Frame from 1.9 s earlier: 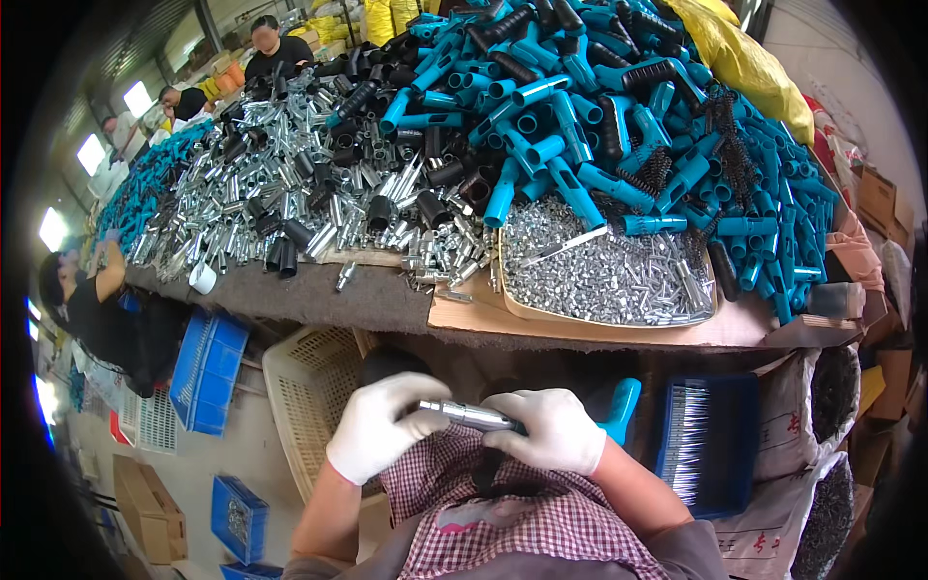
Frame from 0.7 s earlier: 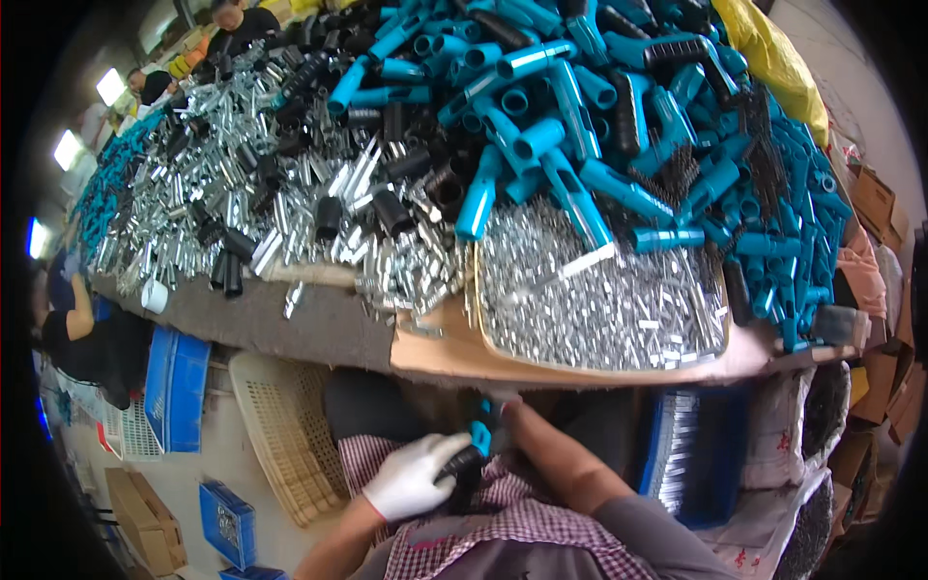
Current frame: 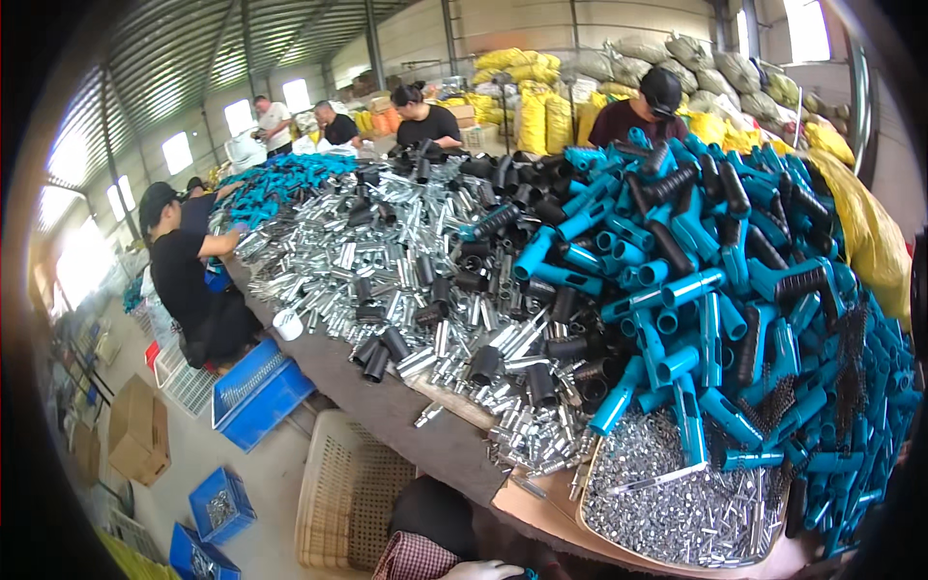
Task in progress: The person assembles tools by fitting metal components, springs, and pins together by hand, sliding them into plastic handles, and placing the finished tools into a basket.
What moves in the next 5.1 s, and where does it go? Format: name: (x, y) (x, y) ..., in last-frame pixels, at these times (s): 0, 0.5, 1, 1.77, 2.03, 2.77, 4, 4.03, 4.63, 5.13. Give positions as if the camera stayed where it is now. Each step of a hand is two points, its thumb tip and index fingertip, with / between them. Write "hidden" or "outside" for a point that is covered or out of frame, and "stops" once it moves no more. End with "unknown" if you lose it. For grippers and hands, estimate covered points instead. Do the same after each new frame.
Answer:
teal pistol-grip tool with steel barrel: (525, 574) hidden hidden hidden hidden (370, 529) hidden hidden hidden hidden
left hand: outside/(521, 578) outside outside/(525, 566) (523, 579)/(519, 570) (532, 579)/(527, 568) (326, 556)/(345, 540) (418, 524)/(423, 513) (418, 516)/(424, 503) (504, 370)/(504, 358) (508, 365)/(504, 356)
right hand: (511, 450)/(510, 442) (525, 476)/(525, 470) (542, 537)/(544, 532) (535, 535)/(538, 526) (542, 542)/(547, 529) (603, 579)/(596, 568) (557, 572)/(542, 566) (555, 571)/(540, 564) (528, 541)/(502, 528) (540, 499)/(510, 499)

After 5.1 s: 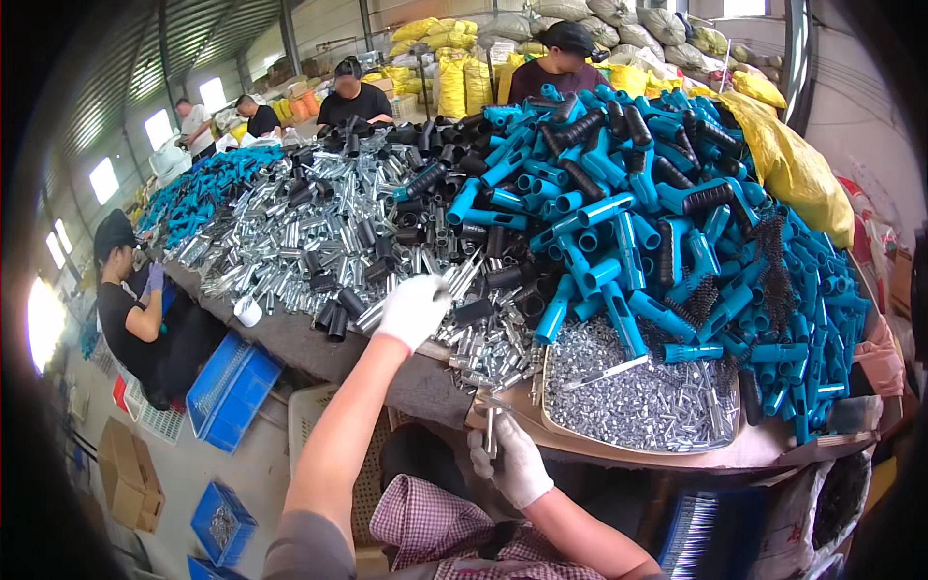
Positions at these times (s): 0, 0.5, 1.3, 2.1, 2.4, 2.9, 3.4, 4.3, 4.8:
wide slotted steel tube: (492, 432) (503, 456) (497, 502) (463, 477) (484, 481) (484, 503) (459, 492) (483, 475) (488, 498)
narrow steel inner barrel: (457, 278) (457, 263) (466, 485) (411, 460) (439, 461) (431, 486) (426, 506) (447, 497) (445, 511)
steel piston rod with thick end: hidden hidden hidden hidden hidden hidden hidden (527, 512) (584, 486)
left hand: (455, 301)/(451, 295) (453, 294)/(447, 279) (489, 516)/(476, 476) (417, 465)/(407, 418) (443, 468)/(436, 422) (470, 527)/(487, 485) (448, 510)/(449, 482) (468, 503)/(467, 462) (470, 526)/(472, 486)
right hand: (507, 412)/(481, 418) (500, 462)/(491, 457) (525, 494)/(515, 487) (591, 455)/(592, 448) (561, 493)/(556, 490) (494, 497)/(492, 463) (510, 399)/(514, 401) (530, 520)/(523, 502) (599, 496)/(598, 489)

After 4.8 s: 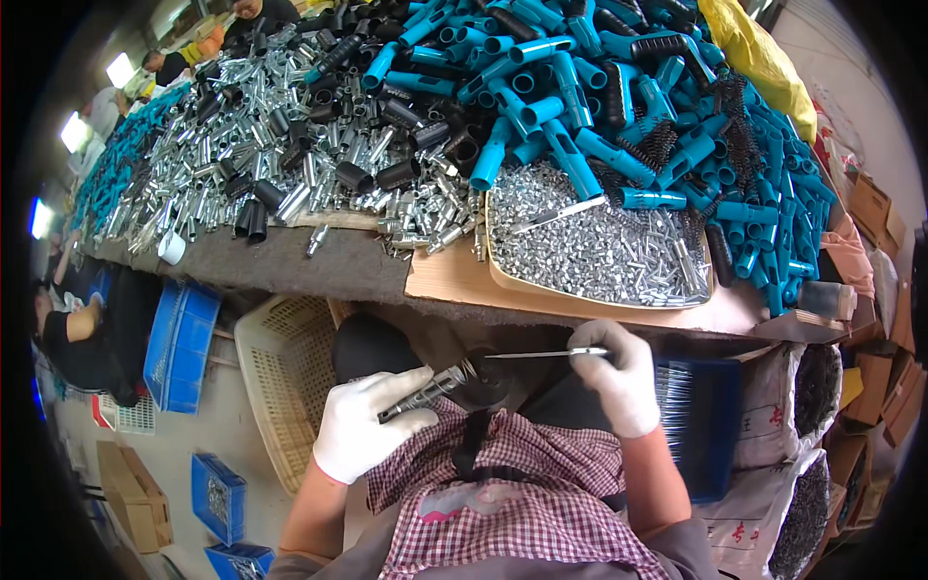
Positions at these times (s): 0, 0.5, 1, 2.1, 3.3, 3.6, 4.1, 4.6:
wide slotted steel tube: (444, 383) (462, 399) (468, 413) (477, 408) (479, 392) (467, 387) hidden hidden
narrow steel inner barrel: (399, 409) (410, 420) (423, 424) (431, 422) (428, 414) (418, 413) (443, 440) (455, 450)
steel piston rod with thick end: (551, 354) (552, 368) (512, 397) hidden hidden hidden hidden hidden
slotted teal plastic housing: (573, 161) (573, 161) (573, 161) (573, 161) (619, 237) (564, 380) (505, 431) (510, 439)
left hand: (431, 422)/(422, 372) (443, 431)/(441, 396) (456, 437)/(456, 403) (466, 433)/(461, 402) (460, 421)/(452, 389) (452, 419)/(442, 386) (474, 462)/(474, 412) (490, 472)/(498, 419)
right hand: (571, 363)/(568, 355) (567, 376)/(564, 365) (511, 410)/(506, 391) (516, 388)/(456, 364) (614, 262)/(632, 238) (568, 394)/(562, 350) (512, 439)/(499, 402) (517, 441)/(503, 389)

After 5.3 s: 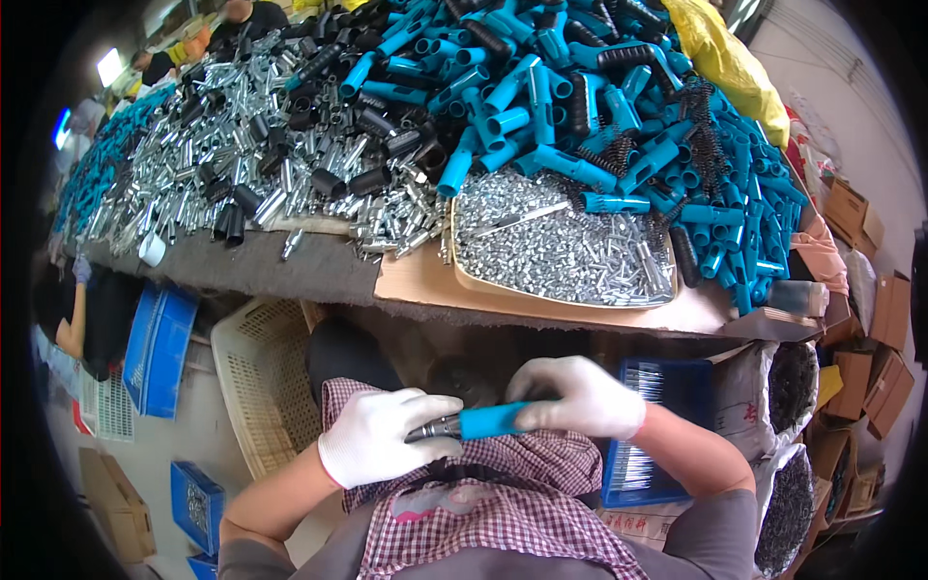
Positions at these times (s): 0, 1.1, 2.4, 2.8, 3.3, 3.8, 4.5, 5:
narrow steel inner barrel: (420, 432) (433, 456) hidden hidden hidden hidden hidden hidden
slotted teal plastic housing: (508, 419) (486, 443) (465, 433) (456, 440) (441, 439) (444, 433) (449, 425) (455, 424)
small metal catch piece: hidden hidden (455, 386) (442, 413) (450, 421) (457, 427) (507, 455) (505, 453)
left hand: (457, 453)/(455, 405) (478, 471)/(481, 421) (464, 462)/(460, 421) (465, 472)/(459, 435) (462, 465)/(450, 436) (457, 456)/(447, 426) (449, 450)/(446, 420) (444, 451)/(447, 417)
right hand: (518, 425)/(515, 402) (489, 450)/(475, 407) (468, 386)/(455, 380) (460, 425)/(455, 414) (474, 442)/(473, 431) (478, 421)/(481, 411) (512, 450)/(486, 421) (508, 446)/(487, 422)

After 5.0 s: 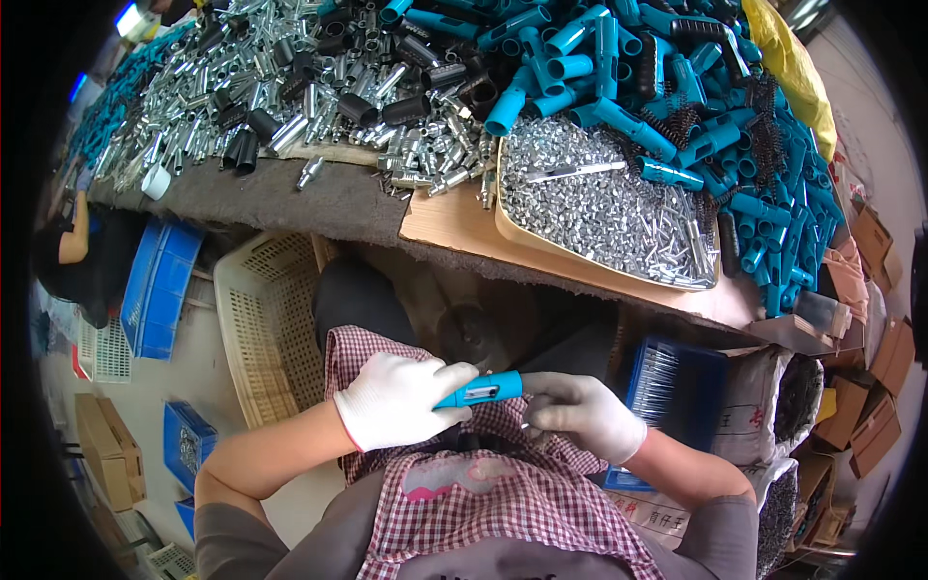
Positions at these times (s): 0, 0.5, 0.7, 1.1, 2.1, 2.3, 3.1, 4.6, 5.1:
slotted teal plastic housing: (480, 390) (480, 392) (477, 391) (465, 394) (488, 352) (486, 354) (482, 341) (475, 370) (494, 353)
small metal catch piece: (525, 425) (522, 421) (530, 386) hidden hidden hidden hidden hidden hidden
left hand: (459, 415)/(467, 378) (459, 418)/(466, 382) (460, 420)/(465, 381) (473, 416)/(467, 385) (469, 384)/(473, 340) (469, 388)/(468, 343) (472, 379)/(463, 329) (458, 395)/(470, 311) (468, 385)/(474, 327)
right hand: (531, 418)/(509, 388) (531, 411)/(504, 392) (537, 398)/(534, 381) (491, 410)/(490, 398) (600, 247)/(611, 238) (596, 236)/(616, 220) (638, 207)/(638, 198) (482, 383)/(477, 351) (591, 249)/(602, 232)

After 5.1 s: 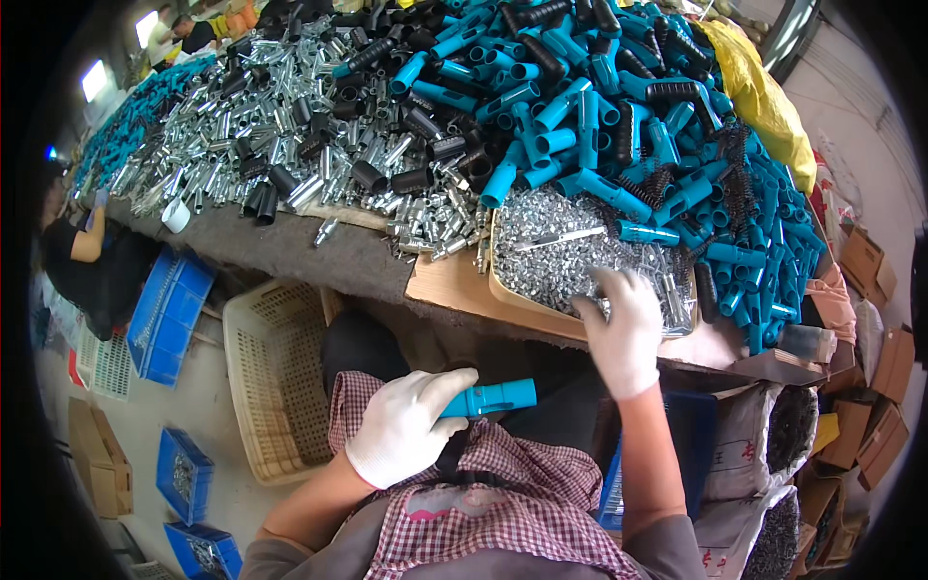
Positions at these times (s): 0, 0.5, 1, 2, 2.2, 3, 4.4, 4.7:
narrow steel inner barrel: hidden hidden (405, 426) (348, 430) (376, 433) hidden hidden hidden
slotted teal plastic housing: (487, 399) (473, 393) (438, 341) (353, 349) (409, 359) (480, 402) stops
black plastic collar sleeve: (412, 181) (412, 181) (412, 181) (402, 177) (421, 275) (496, 402) (508, 399) (500, 400)
left hand: (464, 428)/(470, 376) (453, 421)/(453, 387) (425, 383)/(425, 342) (336, 367)/(358, 345) (385, 379)/(402, 354) (499, 429)/(482, 384) (512, 443)/(485, 369) (511, 445)/(479, 370)
right hand: (574, 307)/(583, 292) (606, 269)/(608, 265) (442, 369)/(449, 364) (414, 200)/(416, 174) (422, 288)/(429, 228) (615, 288)/(615, 279) (708, 303)/(715, 277) (711, 295)/(726, 268)

